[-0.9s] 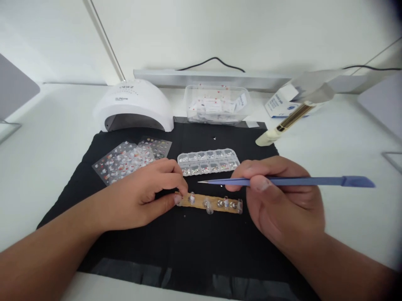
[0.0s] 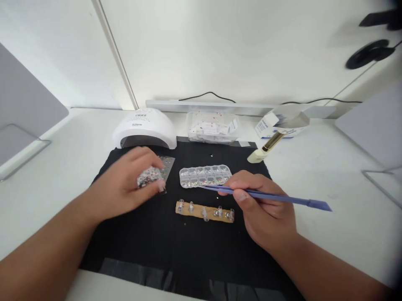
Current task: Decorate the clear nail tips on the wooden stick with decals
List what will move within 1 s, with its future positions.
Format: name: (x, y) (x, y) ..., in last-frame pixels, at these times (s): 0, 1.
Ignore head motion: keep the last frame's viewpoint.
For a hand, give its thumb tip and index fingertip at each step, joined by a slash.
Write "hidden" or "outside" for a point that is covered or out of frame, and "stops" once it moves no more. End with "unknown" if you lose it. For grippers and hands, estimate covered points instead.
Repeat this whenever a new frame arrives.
white and orange decal sheet: (147, 176) (138, 180)
left hand: (162, 181)/(161, 172) (146, 185)/(144, 156)
right hand: (233, 189)/(229, 188) (233, 184)/(229, 179)

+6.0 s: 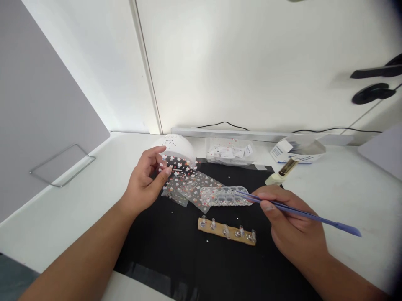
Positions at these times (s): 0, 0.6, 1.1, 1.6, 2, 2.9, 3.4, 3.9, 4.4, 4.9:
purple tweezers: (293, 212) (294, 212) (293, 212) (293, 212) (301, 250) hidden hidden (294, 274) (303, 261) (299, 282)
white and orange decal sheet: (175, 169) (163, 177) (150, 194) hidden hidden (145, 213) stops
yellow and pink decal sheet: (177, 191) (177, 191) (177, 191) (179, 190) (178, 186) (191, 188) (188, 185) (186, 183) (179, 173) (246, 204)
left hand: (169, 169)/(167, 149) (159, 162)/(159, 155) (146, 180)/(151, 171) (181, 206)/(183, 174) (181, 199)/(182, 171) (181, 193)/(176, 166) unknown
right hand: (260, 201)/(257, 196) (260, 201)/(256, 197) (260, 201)/(256, 197) (260, 200)/(256, 197) (261, 228)/(259, 224) unknown

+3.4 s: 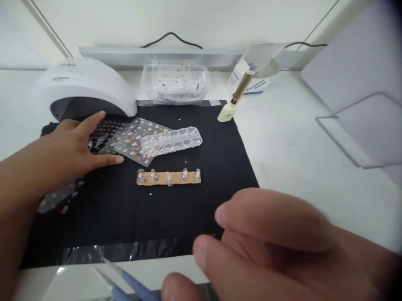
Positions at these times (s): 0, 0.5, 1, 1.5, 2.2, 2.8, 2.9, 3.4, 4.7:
purple tweezers: hidden (218, 213) (232, 192) hidden hidden hidden hidden hidden hidden
yellow and pink decal sheet: (104, 137) (92, 132) hidden hidden hidden hidden hidden hidden hidden

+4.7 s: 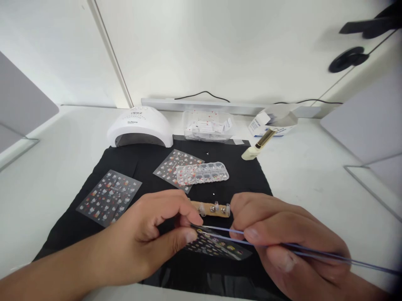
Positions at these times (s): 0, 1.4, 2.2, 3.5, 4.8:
purple tweezers: (295, 248) (292, 244) (290, 239) (290, 238) (287, 239)
yellow and pink decal sheet: (217, 243) (212, 250) (212, 256) (211, 260) (210, 262)
left hand: (192, 228)/(199, 230) (193, 232)/(201, 235) (195, 235)/(201, 241) (195, 238)/(202, 247) (196, 236)/(202, 246)
right hand: (273, 256)/(248, 243) (275, 249)/(248, 246) (275, 250)/(246, 243) (274, 249)/(247, 246) (273, 251)/(243, 250)

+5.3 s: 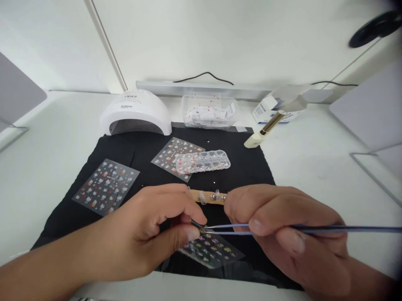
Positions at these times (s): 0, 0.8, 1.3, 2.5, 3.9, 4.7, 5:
purple tweezers: (300, 228) (302, 225) (309, 230) (295, 243) (291, 234) (292, 228) (293, 230)
yellow and pink decal sheet: (210, 248) (212, 255) (197, 246) (205, 228) (209, 228) (210, 231) (210, 232)
left hand: (195, 227)/(202, 232) (196, 230)/(209, 237) (187, 215)/(210, 209) (192, 212)/(199, 199) (192, 213)/(199, 218) (192, 218)/(199, 225) (192, 220)/(199, 228)
right hand: (282, 238)/(252, 236) (281, 235)/(252, 246) (301, 240)/(265, 230) (280, 247)/(254, 233) (286, 240)/(250, 234) (285, 233)/(253, 231) (287, 240)/(253, 234)

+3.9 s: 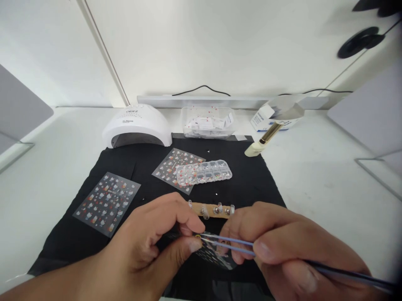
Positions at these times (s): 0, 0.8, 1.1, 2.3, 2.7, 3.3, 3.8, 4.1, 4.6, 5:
purple tweezers: (298, 262) (298, 255) (300, 258) (293, 245) (295, 246) (295, 236) (269, 206) (250, 194) (214, 162) (213, 164)
yellow and pink decal sheet: (212, 252) (213, 256) (212, 257) (199, 265) (193, 270) (151, 192) (147, 189) (142, 170) stops
left hand: (194, 232)/(201, 238) (194, 238)/(202, 246) (194, 240)/(202, 250) (198, 239)/(204, 230) (197, 229)/(194, 237) (145, 160)/(143, 163) (156, 174)/(160, 172) (166, 209)/(169, 197) (174, 216)/(175, 200) (178, 214)/(178, 202)
right hand: (294, 268)/(255, 261) (291, 260)/(257, 258) (294, 269)/(257, 262) (275, 243)/(253, 237) (276, 245)/(249, 239) (259, 230)/(235, 230) (234, 197)/(221, 205) (228, 191)/(216, 199) (192, 171)/(194, 175) (192, 173)/(191, 177)

